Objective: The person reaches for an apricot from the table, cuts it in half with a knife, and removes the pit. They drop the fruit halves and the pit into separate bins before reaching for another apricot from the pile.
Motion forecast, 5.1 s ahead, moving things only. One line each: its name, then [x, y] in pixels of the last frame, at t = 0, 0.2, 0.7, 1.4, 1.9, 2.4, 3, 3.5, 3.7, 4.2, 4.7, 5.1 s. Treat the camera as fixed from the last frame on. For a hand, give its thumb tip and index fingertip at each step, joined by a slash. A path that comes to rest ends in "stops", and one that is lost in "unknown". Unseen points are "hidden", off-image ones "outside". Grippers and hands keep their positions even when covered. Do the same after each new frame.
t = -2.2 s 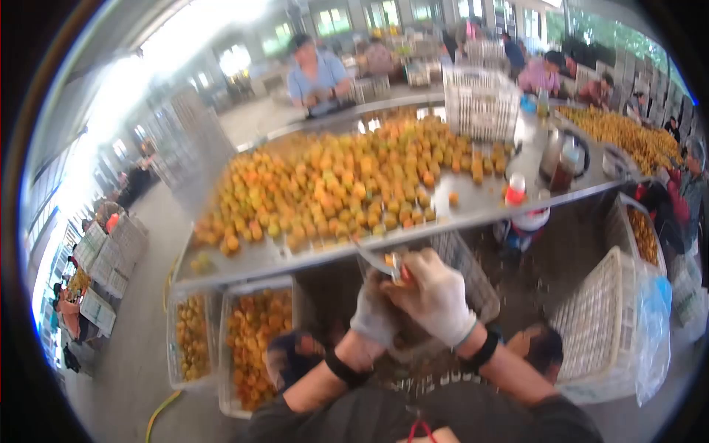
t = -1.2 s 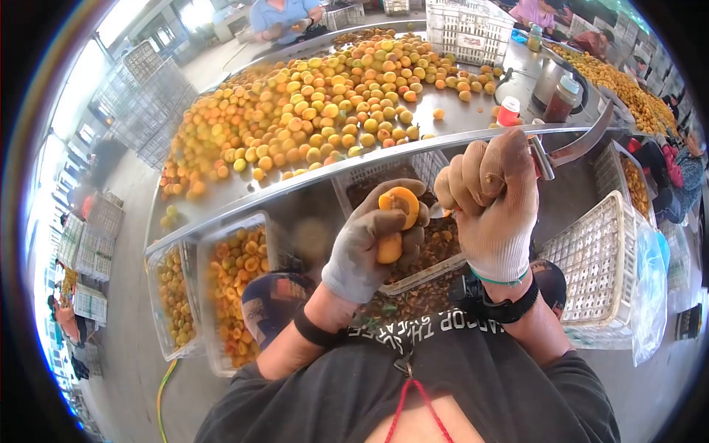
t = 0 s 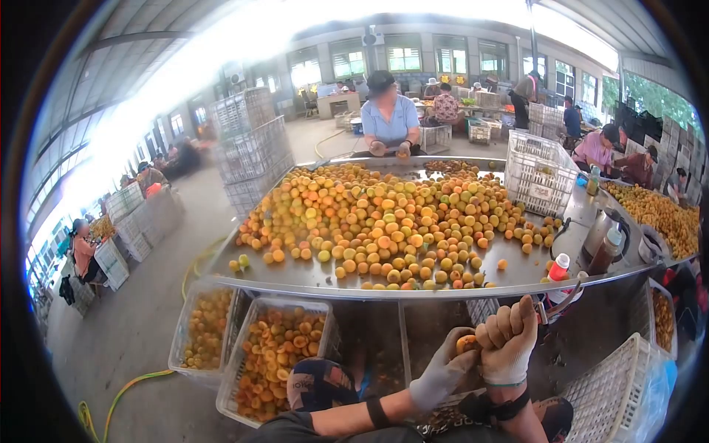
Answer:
curved knife with red handle: [543, 313] [541, 312] [483, 330] [437, 345] [443, 328] [427, 333] [420, 337] [440, 280] [404, 261] [392, 251] [390, 335] [389, 355]
orange apricot: [468, 344] [475, 345] [455, 348] [419, 357] [260, 349] hidden hidden hidden hidden hidden hidden hidden
yellow apricot: hidden hidden hidden hidden hidden hidden hidden hidden hidden hidden [343, 338] [360, 339]
left hand: [476, 353]/[478, 332] [484, 360]/[482, 340] [457, 315]/[471, 333] [424, 358]/[422, 357] [266, 349]/[264, 343] [284, 358]/[278, 343] [291, 373]/[286, 357] [334, 332]/[338, 317] [359, 343]/[365, 331] [347, 336]/[348, 318] [346, 345]/[351, 322] [363, 349]/[366, 324]
right hand: [534, 295]/[519, 332] [531, 295]/[520, 332] [472, 342]/[472, 333] [431, 356]/[422, 348] [430, 338]/[431, 343] [414, 344]/[420, 348] [410, 349]/[413, 352] [436, 290]/[442, 284] [411, 268]/[409, 260] [389, 262]/[399, 253] [385, 349]/[392, 356] [388, 372]/[397, 372]

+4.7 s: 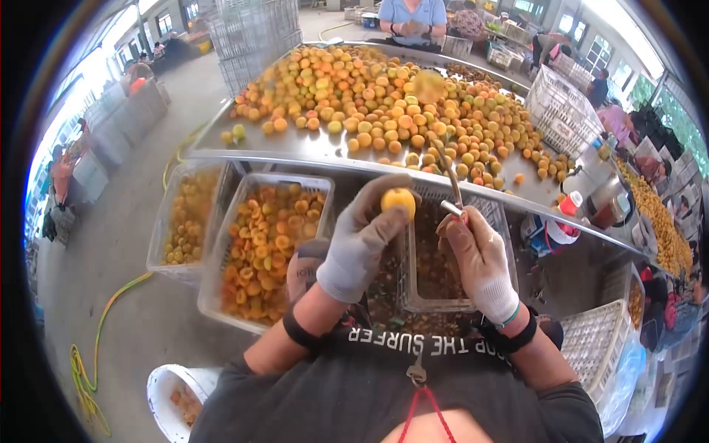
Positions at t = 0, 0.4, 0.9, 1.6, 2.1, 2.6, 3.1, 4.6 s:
curved knife with red handle: [455, 206] [449, 231] [460, 230] [442, 212] [488, 184] [476, 177] [489, 179] [506, 224]
yellow apricot: [398, 203] [426, 204] [432, 206] [417, 196] [456, 219] [451, 207] [458, 208] [477, 261]
left hand: [405, 211]/[407, 184] [433, 217]/[433, 187] [419, 191]/[441, 202] [412, 187]/[435, 198] [459, 237]/[455, 203] [452, 220]/[441, 186] [462, 209]/[451, 207] [487, 282]/[493, 264]
right hand: [450, 223]/[450, 234] [447, 253]/[453, 256] [448, 247]/[442, 229] [438, 230]/[434, 221] [483, 205]/[475, 193] [463, 194]/[458, 188] [482, 185]/[465, 187] [487, 237]/[492, 242]

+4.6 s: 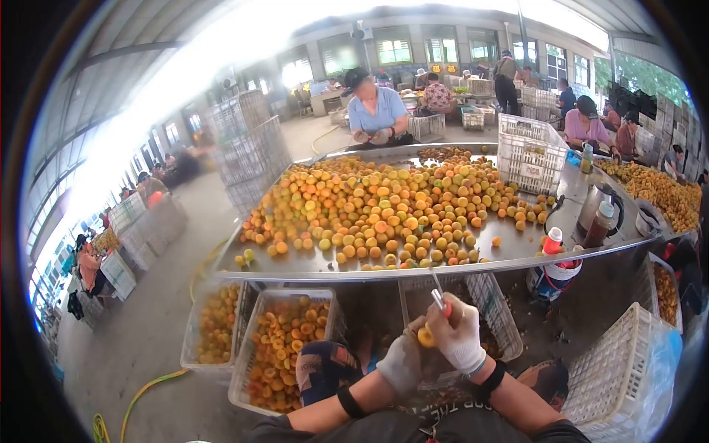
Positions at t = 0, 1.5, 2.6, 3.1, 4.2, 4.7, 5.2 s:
curved knife with red handle: [441, 300] [441, 295] [448, 277] [467, 270] [512, 239] [448, 227] [436, 231]
yellow apricot: [427, 336] [415, 328] [393, 333] [413, 325] hidden hidden hidden
left hand: [443, 351]/[451, 334] [415, 313]/[434, 305] [401, 339]/[411, 316] [422, 332]/[422, 314] [272, 300]/[270, 294] [398, 311]/[403, 308] [386, 288]/[388, 280]
right hand: [424, 315]/[433, 318] [433, 308]/[430, 307] [428, 265]/[431, 303] [447, 261]/[451, 298] [496, 251]/[498, 254] [455, 235]/[450, 228] [428, 242]/[437, 240]

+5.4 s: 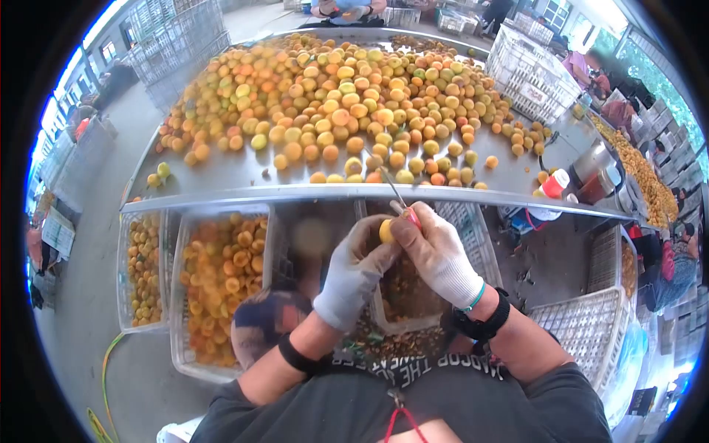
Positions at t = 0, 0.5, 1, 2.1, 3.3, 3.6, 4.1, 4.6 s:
curved knife with red handle: [404, 207] [442, 290] [441, 296] [437, 279] [591, 280] [611, 280] [579, 263] [543, 267]
yellow-orange apricot: [389, 230] [413, 270] [427, 269] [438, 260] [427, 289] [455, 315] [454, 321] hidden
left hand: [393, 243]/[390, 216] [425, 291]/[414, 250] [430, 285]/[424, 252] [413, 248]/[448, 261] [418, 278]/[441, 259] [446, 299]/[471, 288] [451, 307]/[466, 303] [446, 298]/[456, 292]
right hand: [395, 223]/[412, 226] [443, 315]/[439, 316] [435, 319]/[438, 318] [435, 297]/[438, 296] [563, 273]/[526, 306] [600, 256]/[553, 307] [553, 239]/[527, 295] [508, 247]/[495, 291]

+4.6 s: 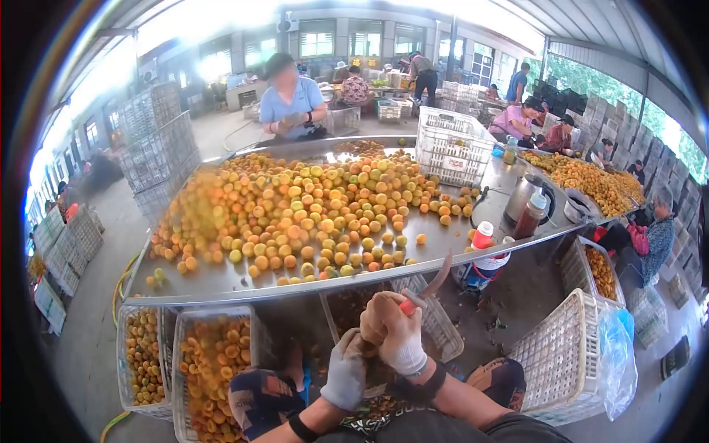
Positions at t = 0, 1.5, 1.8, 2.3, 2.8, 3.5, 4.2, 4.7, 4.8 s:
curved knife with red handle: [417, 299] [393, 247] [368, 244] [356, 306] [366, 339] [361, 339] [364, 341] [371, 333] [369, 336]
yellow-green apricot: hidden hidden hidden [332, 324] [336, 331] [332, 326] [341, 321] [356, 319] [355, 316]
left hand: [365, 339]/[375, 335] [281, 315]/[285, 311] [302, 316]/[310, 312] [327, 334]/[334, 310] [344, 343]/[335, 311] [341, 337]/[334, 314] [341, 318]/[338, 300] [347, 317]/[367, 318] [349, 312]/[370, 319]
right hand: [382, 293]/[387, 323] [393, 252]/[391, 247] [374, 249]/[375, 245] [350, 321]/[348, 315] [369, 357]/[373, 357] [372, 357]/[371, 356] [366, 353]/[362, 356] [376, 349]/[375, 346] [374, 353]/[374, 350]

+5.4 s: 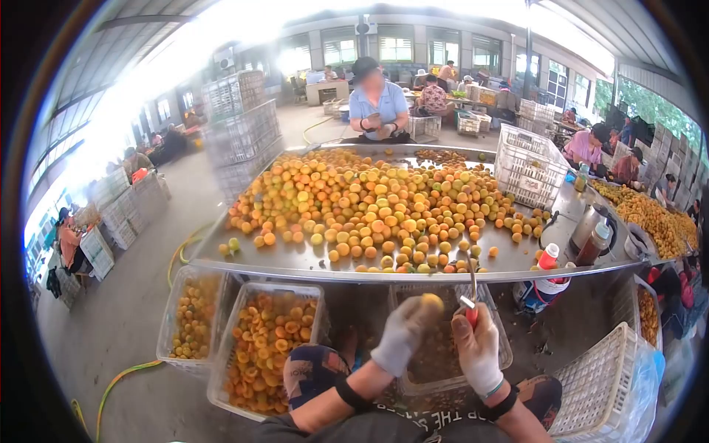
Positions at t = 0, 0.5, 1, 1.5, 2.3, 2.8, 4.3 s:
curved knife with red handle: [471, 302] [473, 297] [472, 295] [443, 309] [433, 318] [500, 300] [546, 299]
yellow-green apricot: [431, 303] hidden hidden hidden [423, 353] [444, 327] [314, 294]
left hand: [436, 310]/[440, 303] [461, 336]/[461, 305] [445, 310]/[455, 299] [424, 311]/[444, 312] [433, 325]/[441, 317] [441, 326]/[451, 308] [324, 286]/[329, 284]
right hand: [454, 317]/[460, 321] [463, 308]/[449, 310] [452, 306]/[445, 305] [441, 325]/[453, 317] [439, 341]/[437, 322] [486, 309]/[481, 310] [526, 295]/[526, 321]

